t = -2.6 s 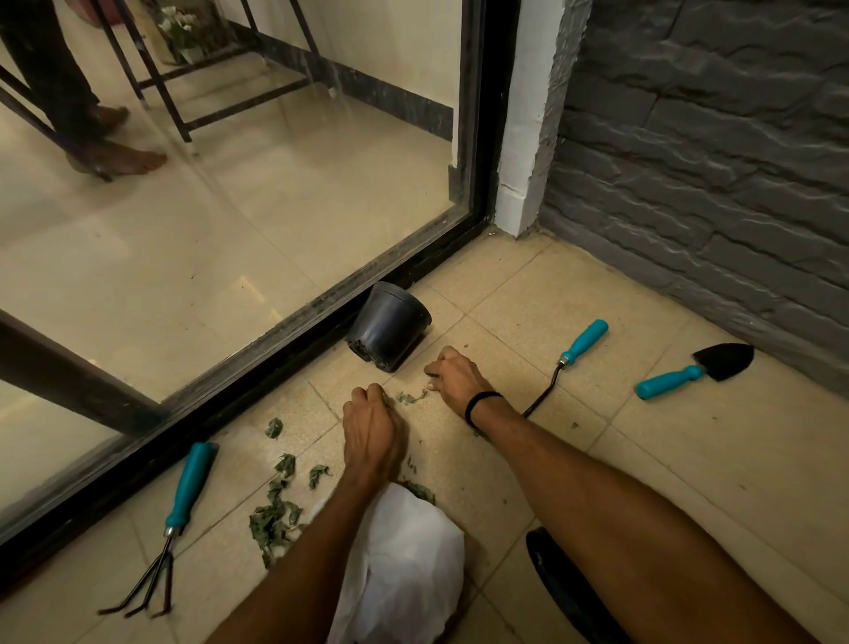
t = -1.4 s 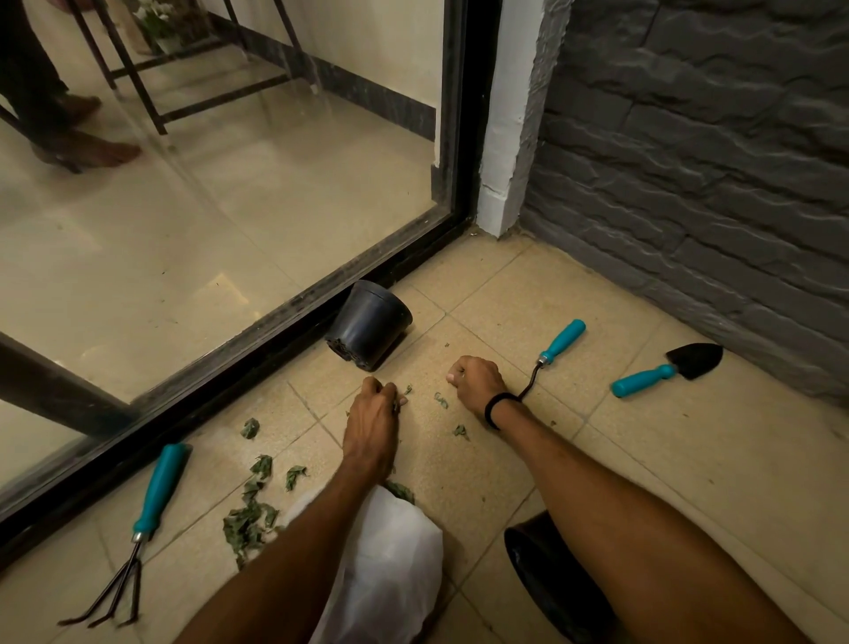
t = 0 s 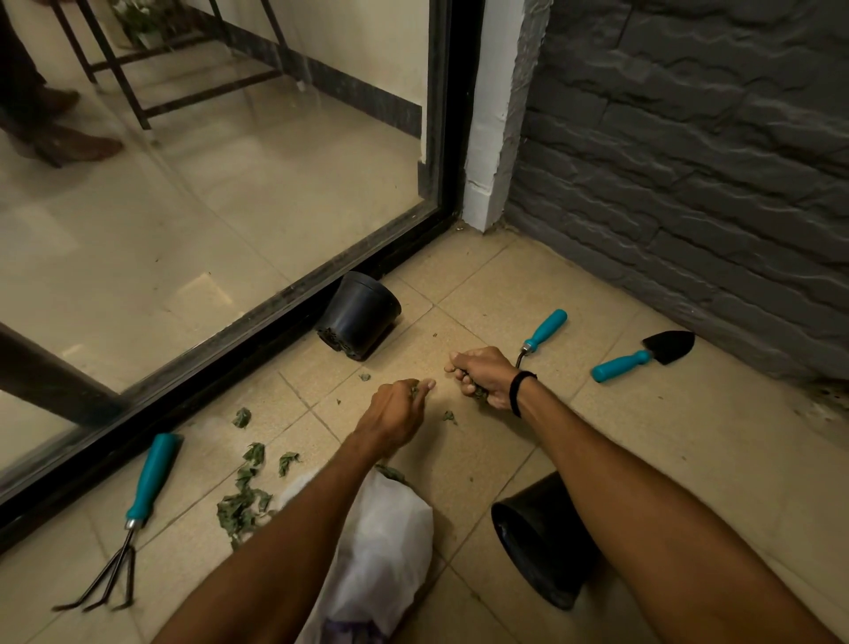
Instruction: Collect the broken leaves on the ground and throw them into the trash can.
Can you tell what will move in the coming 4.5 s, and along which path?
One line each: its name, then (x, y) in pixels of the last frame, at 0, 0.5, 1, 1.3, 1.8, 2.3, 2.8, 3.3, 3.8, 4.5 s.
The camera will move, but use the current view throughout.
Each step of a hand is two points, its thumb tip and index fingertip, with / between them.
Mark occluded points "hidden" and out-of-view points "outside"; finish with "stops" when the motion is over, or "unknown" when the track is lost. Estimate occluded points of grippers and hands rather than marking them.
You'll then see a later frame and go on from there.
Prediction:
handful of broken green leaves: (413, 392) (439, 421) (385, 379) (354, 375) (343, 378) (362, 375) (292, 376) (350, 384) (318, 388) (149, 21)
handful of broken green leaves: (479, 392) (492, 390) (480, 391) hidden hidden hidden (415, 371) (406, 394) (387, 384) (291, 19)
left hand: (430, 382)/(428, 402) (443, 421)/(453, 411) (401, 372)/(398, 379) (366, 370)/(365, 372) (350, 371)/(361, 388) (361, 374)/(364, 375) (300, 372)/(309, 374) (352, 380)/(357, 384) (290, 369)/(312, 377) (106, 5)/outside
right hand: (453, 356)/(447, 370) (482, 351)/(472, 361) (466, 349)/(457, 363) (444, 340)/(444, 357) (452, 341)/(445, 335) (438, 343)/(430, 344) (394, 349)/(391, 348) (381, 378)/(382, 373) (372, 363)/(374, 365) outside

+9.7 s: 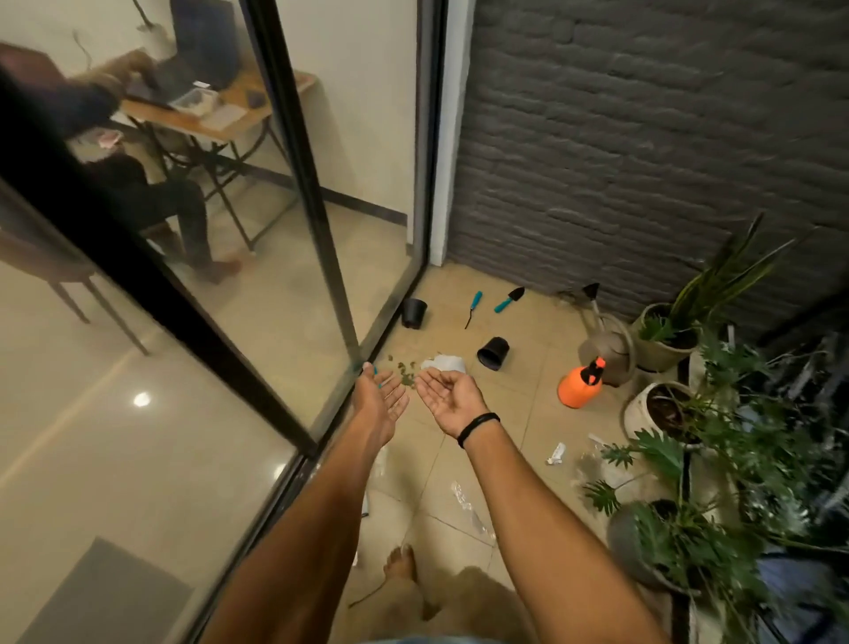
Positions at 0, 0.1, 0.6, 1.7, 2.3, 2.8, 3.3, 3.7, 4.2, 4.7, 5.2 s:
left hand: (373, 361)/(399, 368) (381, 345)/(404, 353) (410, 299)/(416, 311) (396, 354)/(395, 352) (396, 361)/(390, 350) (392, 362)/(393, 361) (401, 369)/(397, 365) (400, 369)/(399, 370) (404, 351)/(408, 354) (426, 352)/(425, 351) (431, 365)/(430, 358)
right hand: (441, 376)/(427, 371) (450, 361)/(434, 355) (474, 302)/(469, 304) (420, 345)/(420, 345) (412, 362)/(408, 356) (409, 360)/(404, 358) (408, 360)/(406, 360) (407, 357)/(413, 358) (431, 346)/(427, 341) (440, 353)/(447, 354) (438, 355)/(442, 356)

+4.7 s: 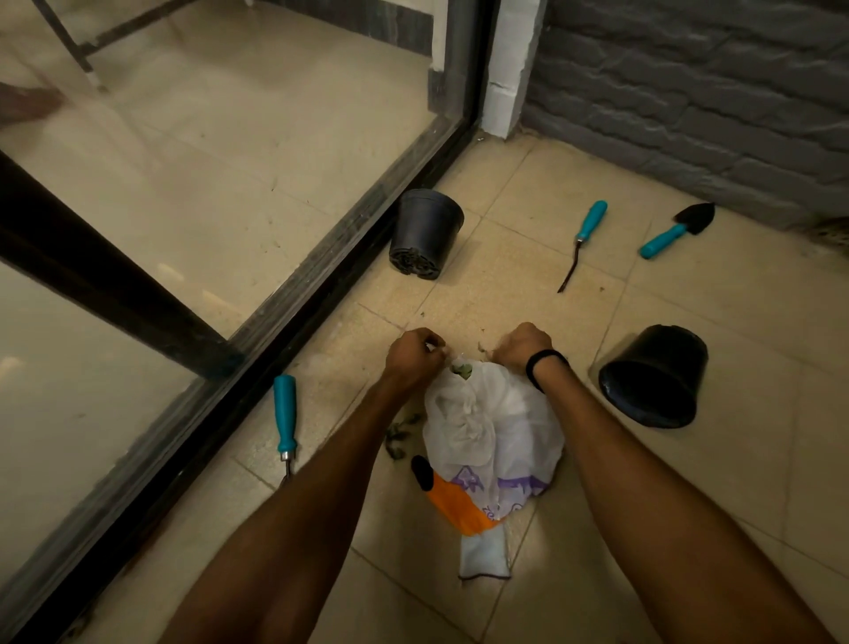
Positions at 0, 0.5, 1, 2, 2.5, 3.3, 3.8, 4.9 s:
bunch of torn green leaves: (398, 436) (398, 436) (398, 436) (398, 436) (398, 436) (398, 436) (398, 436) (376, 428)
small bunch of green leaf scraps: (478, 337) (484, 339) (491, 342) (463, 346) (470, 351) (480, 358) hidden hidden
left hand: (446, 348)/(443, 344) (454, 389)/(455, 367) (449, 368)/(447, 374) (447, 323)/(449, 352) (439, 330)/(444, 344) (444, 339)/(438, 350) (450, 396)/(450, 373) (371, 398)/(370, 388)
right hand: (487, 355)/(504, 358) (479, 359)/(489, 362) (474, 353)/(480, 358) (443, 352)/(442, 355) (480, 389)/(477, 389) (469, 378)/(489, 353) (493, 347)/(496, 349) (422, 353)/(416, 360)

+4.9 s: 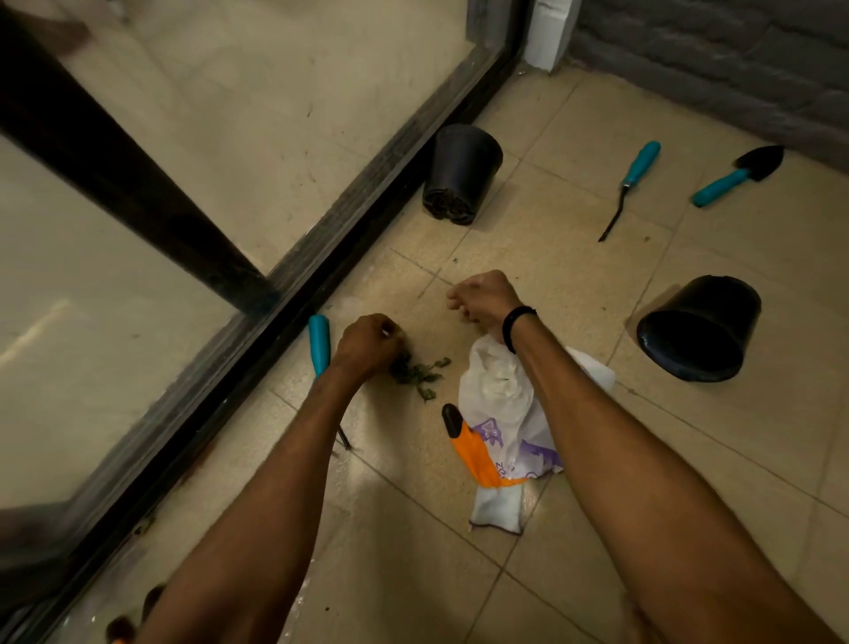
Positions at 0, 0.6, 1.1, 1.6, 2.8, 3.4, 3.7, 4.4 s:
white plastic bag with purple print: (511, 409) (511, 409) (511, 409) (511, 409) (511, 409) (539, 434) (548, 349) (553, 307)
bunch of torn green leaves: (409, 368) (386, 356) (392, 383) (408, 392) hidden hidden (459, 337) hidden
left hand: (402, 341)/(401, 332) (390, 360)/(389, 352) (388, 377)/(401, 384) (426, 402)/(404, 391) (404, 329)/(417, 354) (499, 341)/(477, 371) (476, 325)/(468, 358) (440, 315)/(445, 342)
right hand: (454, 298)/(448, 305) (414, 372)/(426, 370) (445, 347)/(446, 343) (412, 373)/(432, 369) (502, 297)/(495, 308) (543, 369)/(556, 368) (560, 293)/(582, 302) (606, 264)/(598, 272)

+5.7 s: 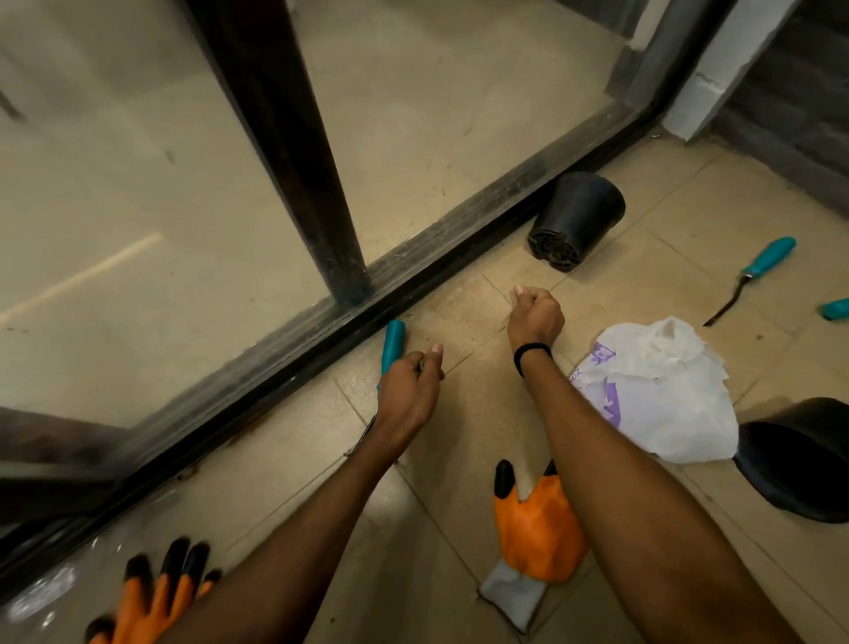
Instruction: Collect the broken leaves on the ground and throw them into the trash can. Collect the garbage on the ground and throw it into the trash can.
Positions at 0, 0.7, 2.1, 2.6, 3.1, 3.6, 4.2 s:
left hand: (436, 345)/(443, 375) (297, 350)/(319, 377) outside unknown
right hand: (524, 288)/(518, 294) (424, 316)/(415, 324) unknown

